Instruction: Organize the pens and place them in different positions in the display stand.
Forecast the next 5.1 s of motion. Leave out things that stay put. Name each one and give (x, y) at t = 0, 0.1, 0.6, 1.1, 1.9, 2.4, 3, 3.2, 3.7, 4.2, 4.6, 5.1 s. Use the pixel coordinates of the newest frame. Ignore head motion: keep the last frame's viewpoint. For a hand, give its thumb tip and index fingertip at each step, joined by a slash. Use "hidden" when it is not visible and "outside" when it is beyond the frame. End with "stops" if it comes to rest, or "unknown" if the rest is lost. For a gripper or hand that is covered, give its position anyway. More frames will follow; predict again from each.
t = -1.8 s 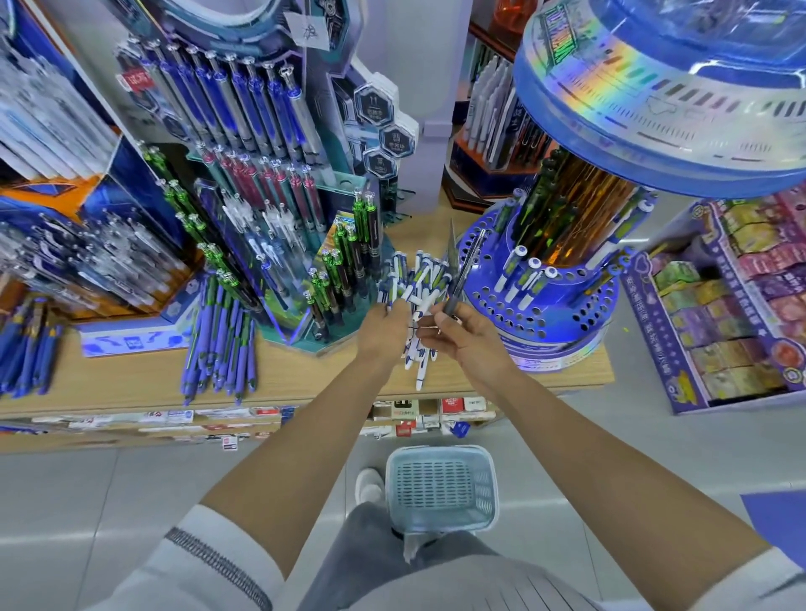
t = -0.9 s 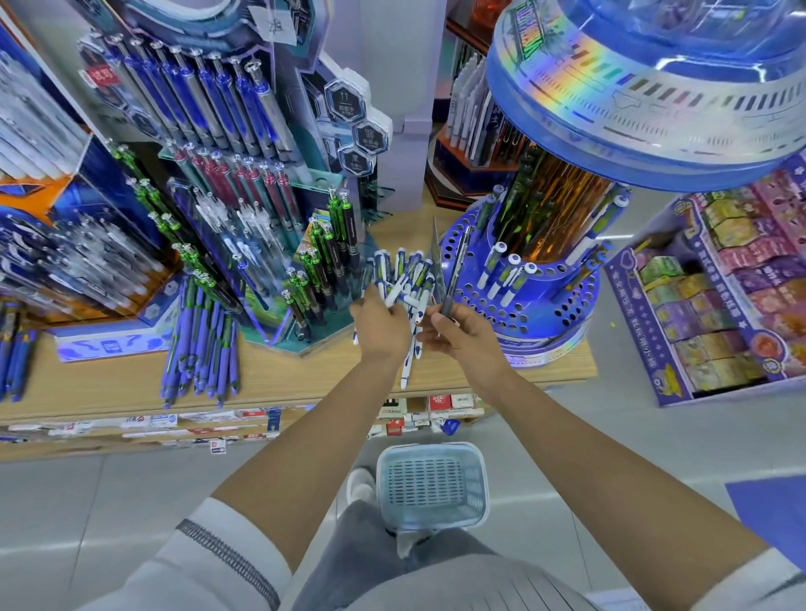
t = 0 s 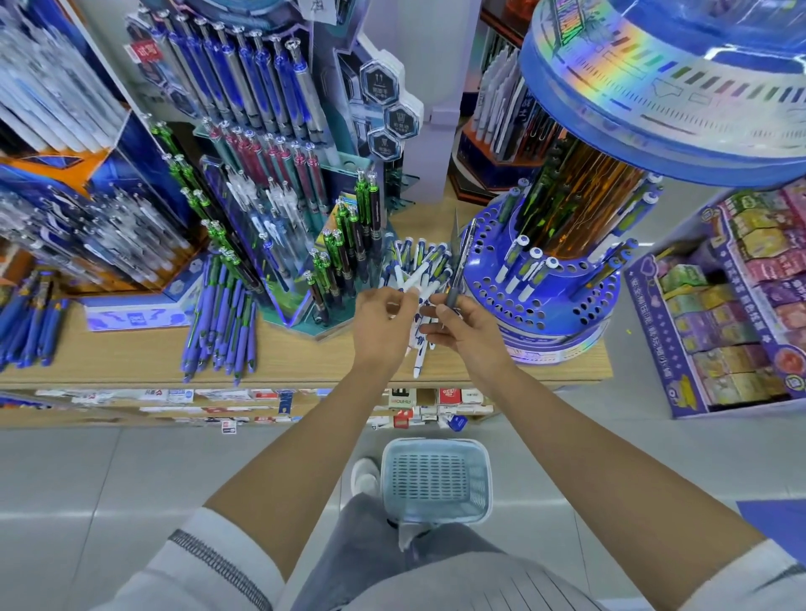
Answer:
bunch of white pens: (418, 280) (418, 279) (419, 286) (419, 289) (409, 294) stops
dark purple pen: (461, 265) (460, 263) (475, 262) (502, 262) (426, 259) (419, 255) (426, 270) (423, 276) (423, 333) (567, 406) (691, 400) (771, 353)
left hand: (414, 287)/(414, 310) (417, 286)/(422, 316) (411, 287)/(414, 315) (402, 286)/(404, 317) (401, 295)/(381, 300) (388, 310)/(370, 298) (396, 327)/(365, 305) (396, 332)/(362, 308) (410, 338)/(413, 344) (559, 412)/(542, 403) (621, 418)/(599, 365) (759, 339)/(763, 331)
right hand: (439, 309)/(430, 300) (439, 309)/(431, 301) (458, 306)/(447, 299) (489, 310)/(477, 301) (435, 297)/(423, 291) (424, 297)/(411, 288) (428, 308)/(418, 298) (429, 314)/(419, 304) (440, 370)/(427, 362) (576, 444)/(572, 439) (700, 427)/(699, 427) (789, 374)/(792, 368)

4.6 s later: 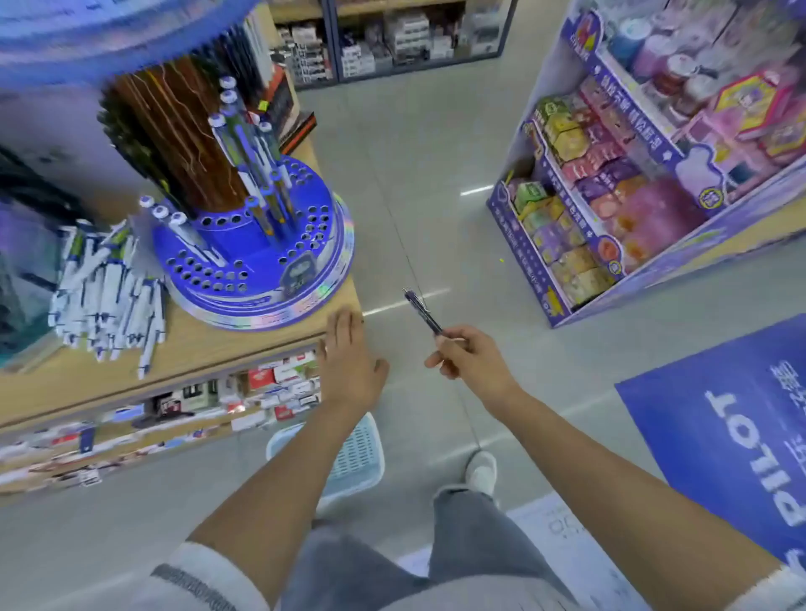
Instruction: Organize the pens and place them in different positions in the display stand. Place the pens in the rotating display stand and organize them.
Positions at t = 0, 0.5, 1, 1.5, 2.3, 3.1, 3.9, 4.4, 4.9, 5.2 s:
dark purple pen: (426, 316) (495, 248) (441, 93) (342, 17) (255, 37) hidden hidden hidden hidden hidden
bunch of dark purple pens: hidden (264, 57) (264, 57) (264, 57) (264, 57) (252, 53) (256, 58) (258, 58) (263, 28) (294, 28)
left hand: (383, 353)/(353, 307) (482, 238)/(482, 229) (431, 79)/(418, 91) (326, 60)/(288, 53) (305, 68)/(270, 66) (270, 53)/(269, 65) (267, 61)/(277, 75) (276, 68)/(279, 77) (293, 34)/(291, 40) (328, 27)/(318, 35)
right hand: (438, 340)/(437, 340) (515, 264)/(514, 257) (462, 106)/(460, 100) (358, 20)/(356, 17) (262, 33)/(267, 39) (272, 54)/(265, 60) (276, 52)/(274, 54) (272, 51)/(270, 40) (272, 31)/(273, 21) (297, 38)/(294, 32)

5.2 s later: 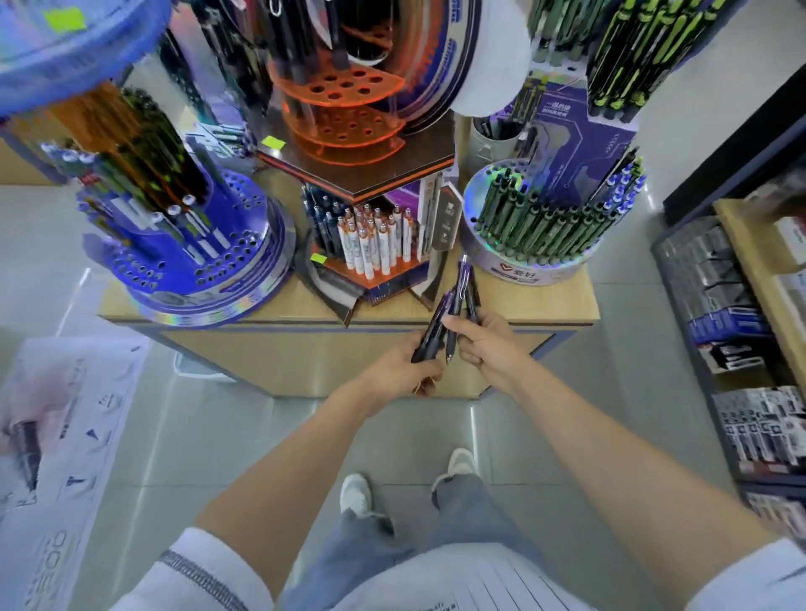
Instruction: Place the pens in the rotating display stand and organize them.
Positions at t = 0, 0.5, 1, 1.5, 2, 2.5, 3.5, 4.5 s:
bunch of dark purple pens: (446, 315) (384, 329) (376, 313) (280, 192) (253, 37) outside outside outside
left hand: (444, 361)/(445, 348) (371, 366)/(372, 372) (368, 363)/(369, 366) (248, 252)/(256, 244) (207, 108)/(228, 96) (200, 26)/(228, 21) (207, 17)/(216, 11) (196, 35)/(211, 33)
right hand: (440, 319)/(454, 318) (389, 350)/(405, 358) (387, 331)/(388, 356) (279, 225)/(295, 239) (272, 82)/(292, 68) outside (317, 54)/(344, 36) outside/(349, 6)

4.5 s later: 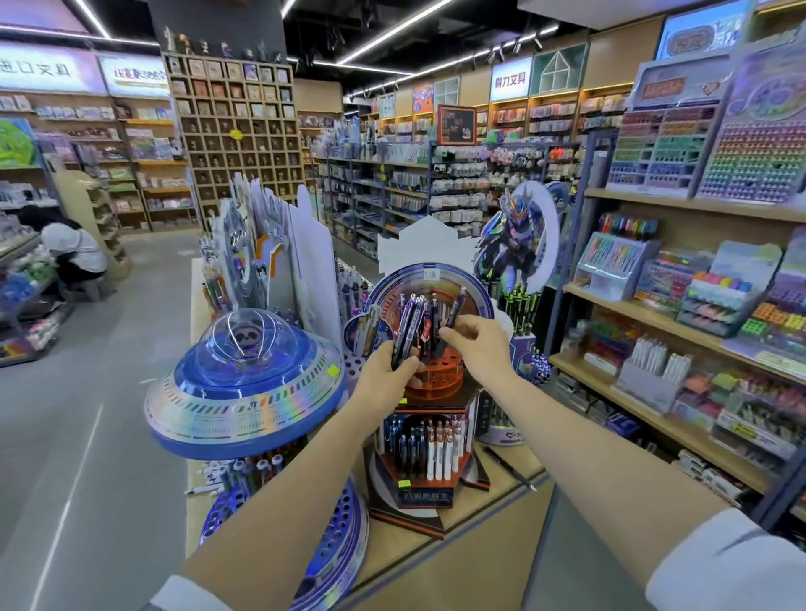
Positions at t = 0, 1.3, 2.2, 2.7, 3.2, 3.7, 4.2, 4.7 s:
bunch of dark purple pens: (408, 330) (437, 343) (438, 377) (433, 370) (429, 361) (440, 356) (430, 351) (429, 354)
left hand: (412, 355)/(416, 352) (443, 372)/(450, 368) (422, 386)/(425, 357) (433, 382)/(426, 362) (425, 369)/(422, 361) (436, 367)/(438, 370) (417, 361)/(421, 364) (417, 362)/(420, 364)
right hand: (438, 327)/(444, 327) (450, 350)/(454, 353) (454, 317)/(459, 312) (448, 324)/(454, 319) (442, 327)/(444, 323) (447, 353)/(446, 360) (471, 304)/(469, 309) (453, 323)/(461, 319)

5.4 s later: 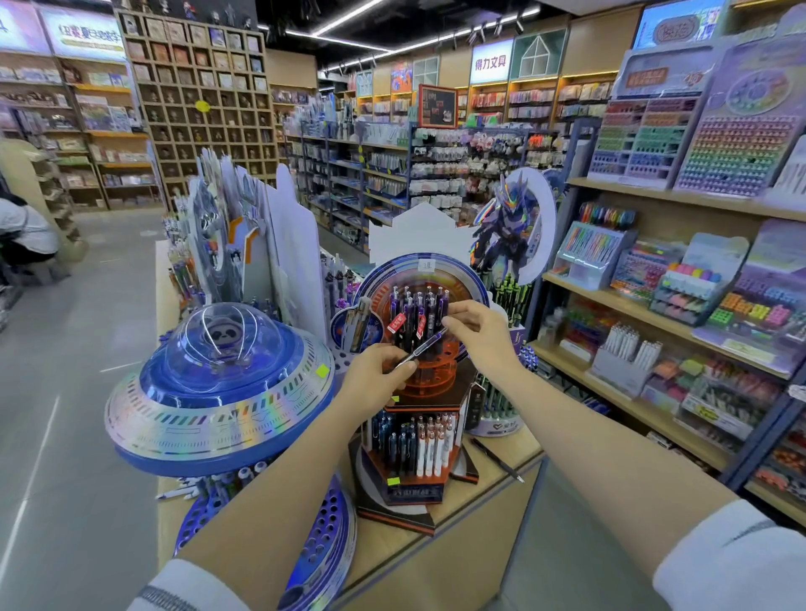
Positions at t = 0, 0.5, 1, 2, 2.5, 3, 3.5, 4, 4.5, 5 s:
bunch of dark purple pens: (423, 346) (419, 346) (454, 325) (444, 319) (433, 319) stops
dark purple pen: (496, 459) (496, 459) (496, 459) (496, 459) (496, 459) (496, 459) (490, 450) (493, 443) (510, 393) (467, 302)
left hand: (413, 360)/(412, 359) (411, 357)/(411, 358) (420, 365)/(413, 347) (417, 369)/(401, 341) (438, 391)/(436, 394) (477, 506)/(473, 460) (476, 503)/(471, 453) (462, 471)/(462, 456) (433, 428)/(422, 374) (420, 413)/(418, 359)
right hand: (443, 319)/(441, 312) (441, 323)/(444, 319) (483, 301)/(481, 300) (442, 330)/(448, 326) (507, 357)/(501, 363) (515, 454)/(508, 444) (508, 468)/(493, 463) (503, 460)/(492, 449) (505, 400)/(516, 388) (457, 323)/(465, 306)

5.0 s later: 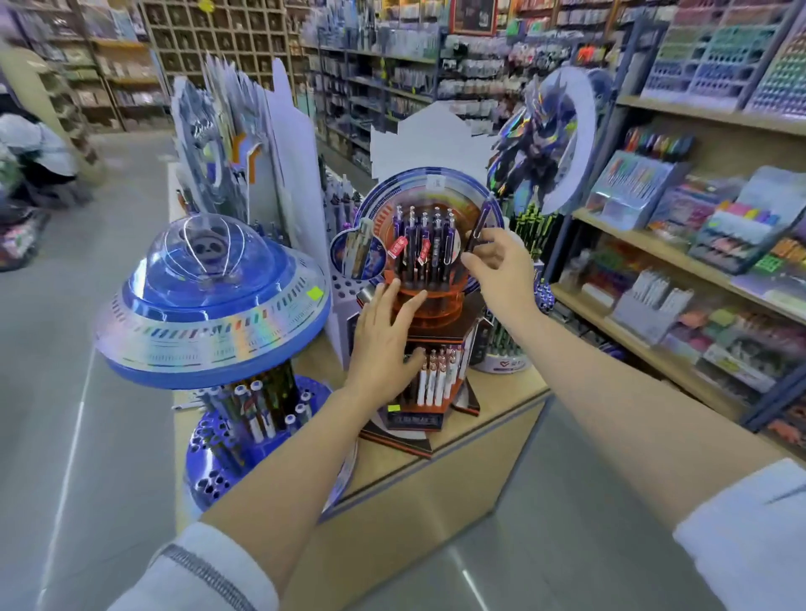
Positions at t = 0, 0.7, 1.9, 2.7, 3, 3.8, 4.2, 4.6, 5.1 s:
dark purple pen: (479, 227) (463, 244) hidden hidden hidden hidden hidden hidden hidden
left hand: (419, 343)/(421, 287) (416, 343)/(422, 287) (181, 532)/(192, 468) (184, 498)/(211, 466) (177, 463)/(198, 455) (164, 401)/(174, 402) (177, 360)/(199, 346) (195, 356)/(214, 352) (205, 348)/(214, 351)
right hand: (465, 250)/(476, 232) (457, 277)/(459, 263) (252, 518)/(266, 483) (261, 480)/(271, 484) (252, 458)/(260, 477) (187, 443)/(190, 442) (172, 370)/(180, 374) (227, 365)/(199, 380) (221, 371)/(210, 375)

